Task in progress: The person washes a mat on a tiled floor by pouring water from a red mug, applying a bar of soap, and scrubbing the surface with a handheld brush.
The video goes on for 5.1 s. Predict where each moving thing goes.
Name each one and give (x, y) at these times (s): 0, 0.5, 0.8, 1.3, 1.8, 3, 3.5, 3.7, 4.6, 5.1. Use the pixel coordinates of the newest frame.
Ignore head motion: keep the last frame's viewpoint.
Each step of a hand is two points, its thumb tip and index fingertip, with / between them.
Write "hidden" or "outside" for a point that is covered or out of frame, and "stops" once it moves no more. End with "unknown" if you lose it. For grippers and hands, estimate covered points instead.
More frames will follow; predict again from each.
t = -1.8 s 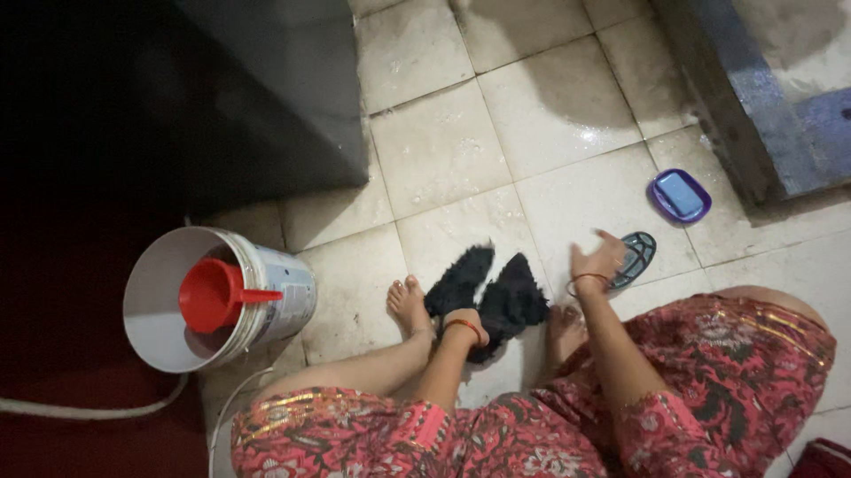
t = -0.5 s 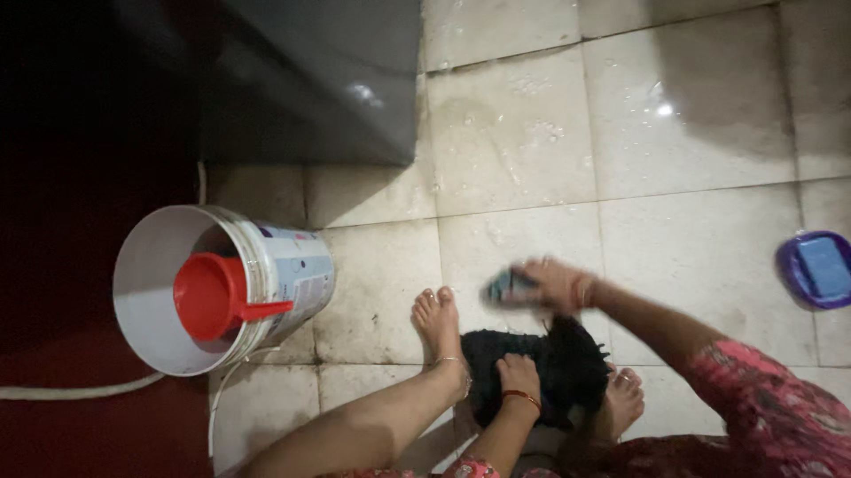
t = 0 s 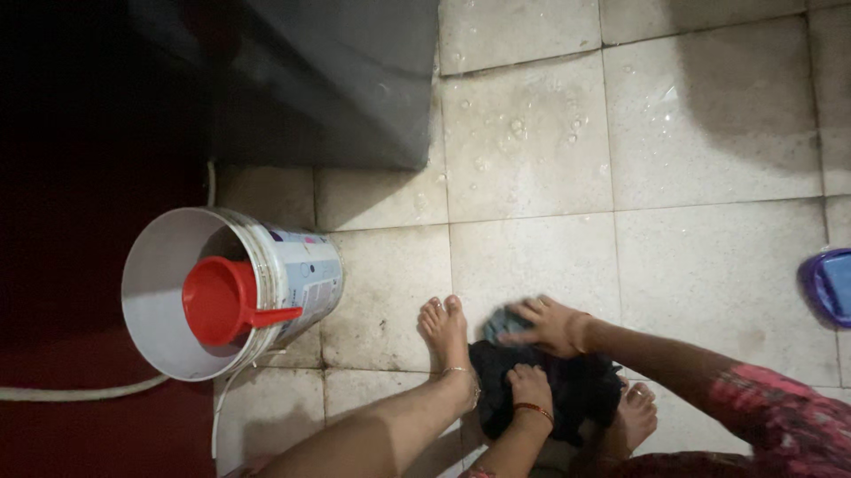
black fringed mat: (548, 388) (547, 382) (544, 377) (553, 382) (548, 375) (548, 373) (549, 374) (552, 375) (585, 434) (632, 463)
dark oval scrub brush: (512, 323) (672, 191) (707, 272) (520, 313) (499, 278) (501, 296) (675, 191) (745, 344) outside outside
left hand: (443, 330)/(441, 304) (536, 375)/(531, 373) (535, 369)/(531, 366) (540, 371)/(534, 368) (540, 373)/(533, 359) (537, 367)/(532, 365) (539, 370)/(532, 363) (542, 371)/(536, 365) (604, 390)/(574, 370) (617, 417)/(622, 383)
right hand: (530, 332)/(496, 311) (635, 218)/(670, 180) (657, 257)/(715, 256) (528, 314)/(504, 285) (525, 288)/(498, 278) (518, 287)/(500, 263) (635, 203)/(697, 169) (693, 314)/(768, 328) (606, 401)/(613, 351) (670, 406)/(725, 377)

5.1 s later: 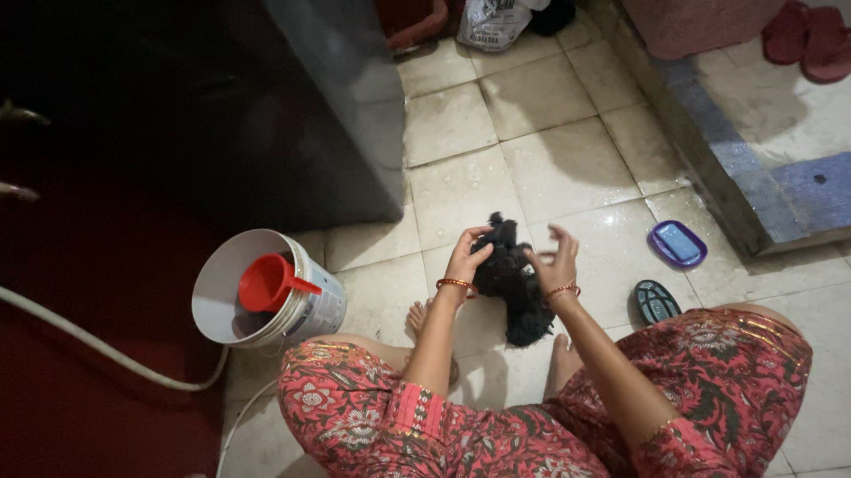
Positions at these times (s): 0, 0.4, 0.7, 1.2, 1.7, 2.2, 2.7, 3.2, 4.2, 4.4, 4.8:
black fringed mat: (512, 279) (510, 286) (517, 284) (525, 243) (545, 250) (570, 226) (574, 230) (519, 220) (515, 262) stops
left hand: (492, 246)/(491, 232) (493, 251)/(490, 236) (504, 282)/(485, 267) (514, 304)/(499, 296) (496, 273)/(495, 270) (429, 271)/(422, 270) (392, 266)/(395, 258) (424, 293)/(429, 288) (485, 364)/(489, 360) (488, 355)/(490, 350) (471, 310)/(469, 314)
right hand: (526, 253)/(545, 231) (515, 237)/(517, 233) (498, 225)/(507, 221) (544, 163)/(572, 162) (583, 160)/(613, 162) (675, 129)/(714, 124) (676, 84)/(699, 58) (680, 183)/(672, 172) (595, 276)/(589, 271) (581, 275)/(576, 271) (603, 242)/(601, 241)

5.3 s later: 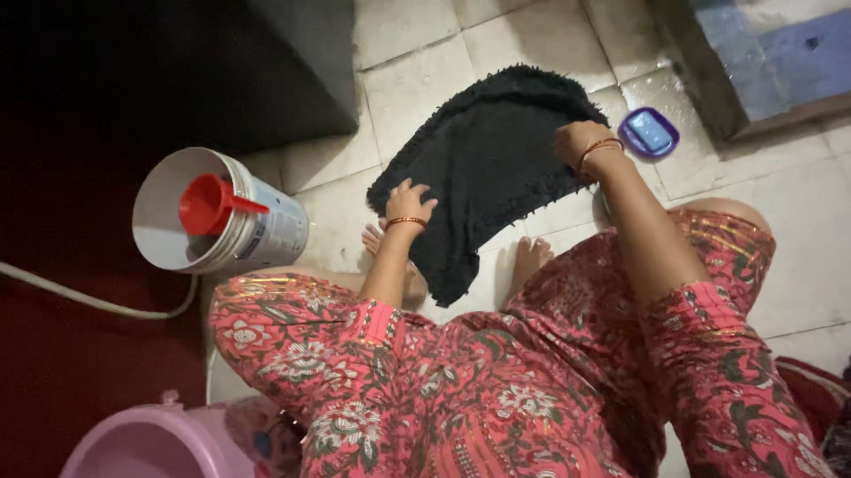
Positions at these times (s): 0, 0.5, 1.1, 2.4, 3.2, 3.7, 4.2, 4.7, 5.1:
black fringed mat: (485, 166) (481, 189) (481, 189) (481, 189) (495, 188) (493, 179) (486, 176) (485, 177) (489, 183)
blue soap bar: (649, 130) (649, 130) (606, 137) (546, 132) (415, 195) (385, 181) (448, 153) (453, 156) (439, 255)
left hand: (435, 206)/(427, 192) (500, 253)/(494, 240) (499, 272)/(471, 238) (462, 222)/(451, 211) (431, 247)/(406, 233) (432, 242)/(407, 227) (398, 214)/(385, 216) (410, 223)/(382, 213) (414, 227)/(396, 217)
right hand: (561, 150)/(562, 152) (560, 196)/(563, 198) (618, 158)/(628, 138) (556, 156)/(564, 137) (434, 212)/(426, 206) (403, 200)/(395, 191) (455, 178)/(452, 162) (457, 179)/(454, 163) (466, 272)/(442, 266)

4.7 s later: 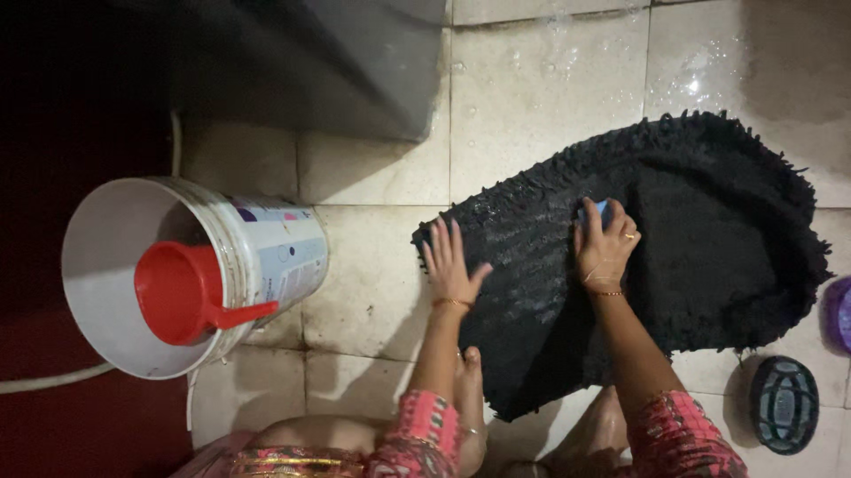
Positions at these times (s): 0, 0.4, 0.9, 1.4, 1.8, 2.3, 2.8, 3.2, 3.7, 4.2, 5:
black fringed mat: (625, 252) (622, 248) (623, 251) (617, 241) (620, 239) (628, 268) (617, 279) (560, 274) (560, 267) (577, 281) (563, 296)
blue soap bar: (597, 211) (500, 328) (553, 220) (509, 169) (434, 237) (551, 379) (713, 294) (610, 320) (578, 343) stops
left hand: (476, 256)/(441, 225) (479, 259)/(458, 229) (465, 253)/(453, 228) (445, 236)/(437, 214) (399, 240)/(384, 217) (525, 281)/(494, 240) (524, 330)/(518, 314) (418, 314)/(405, 309) (504, 308)/(452, 264) (507, 318)/(453, 267) (510, 319)/(453, 268)
right hand: (577, 223)/(587, 199) (525, 353)/(497, 332) (544, 242)/(545, 216) (522, 188)/(504, 172) (445, 259)/(440, 239) (536, 401)/(512, 391) (690, 294)/(708, 271) (593, 320)/(600, 295) (695, 298)/(724, 306) (734, 345)/(759, 352) (617, 294)/(611, 269)

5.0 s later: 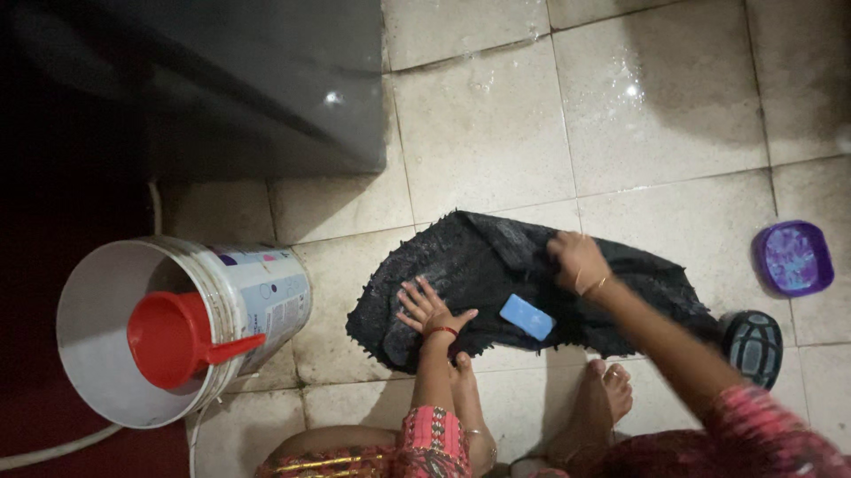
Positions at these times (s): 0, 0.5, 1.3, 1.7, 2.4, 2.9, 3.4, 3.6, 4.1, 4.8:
black fringed mat: (519, 281) (539, 256) (540, 256) (537, 260) (533, 252) (532, 252) (526, 258) (525, 255) (514, 249) (533, 259)
blue soap bar: (527, 316) (527, 316) (491, 246) (506, 192) (477, 192) (603, 169) (625, 270) (600, 294) (657, 276) (564, 345)
left hand: (477, 314)/(416, 277) (475, 313)/(413, 276) (473, 311)/(411, 276) (474, 312)/(412, 276) (474, 309)/(411, 274) (476, 310)/(413, 274) (473, 308)/(411, 272) (473, 307)/(411, 271) (498, 313)/(466, 276) (541, 279)/(530, 277)
right hand: (562, 269)/(552, 248) (507, 282)/(501, 251) (514, 251)/(494, 239) (502, 205)/(505, 198) (484, 206)/(477, 193) (578, 186)/(590, 161) (606, 278)/(615, 260) (591, 300)/(602, 281) (640, 279)/(653, 256) (584, 293)/(571, 285)

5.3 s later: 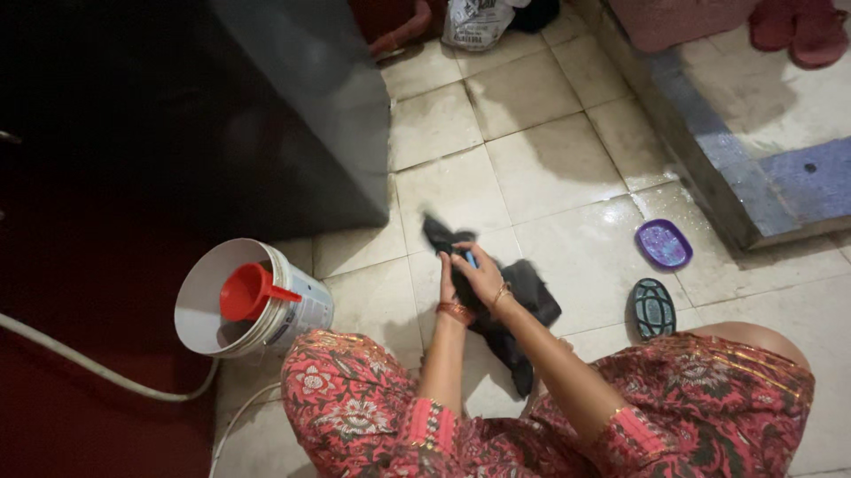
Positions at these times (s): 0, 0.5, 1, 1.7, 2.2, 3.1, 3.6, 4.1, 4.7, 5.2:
black fringed mat: (505, 295) (515, 299) (519, 275) (509, 298) (498, 286) (539, 196) (515, 257) (510, 265) (509, 263) (506, 271)
blue soap bar: (469, 258) (515, 261) (530, 264) (554, 270) (585, 312) (670, 195) (559, 291) (513, 283) (511, 254) (586, 228)
left hand: (446, 253)/(474, 245) (495, 249)/(511, 250) (492, 220)/(508, 224) (474, 302)/(471, 307) (449, 251)/(440, 250) (437, 166)/(427, 169) (456, 294)/(441, 286) (490, 319)/(449, 297) stops
right hand: (460, 258)/(461, 244) (506, 257)/(516, 248) (540, 279)/(535, 281) (532, 239)/(536, 238) (559, 272)/(564, 279) (671, 156)/(676, 155) (546, 292)/(547, 287) (479, 294)/(473, 271) (506, 268)/(504, 245) (583, 234)/(594, 218)

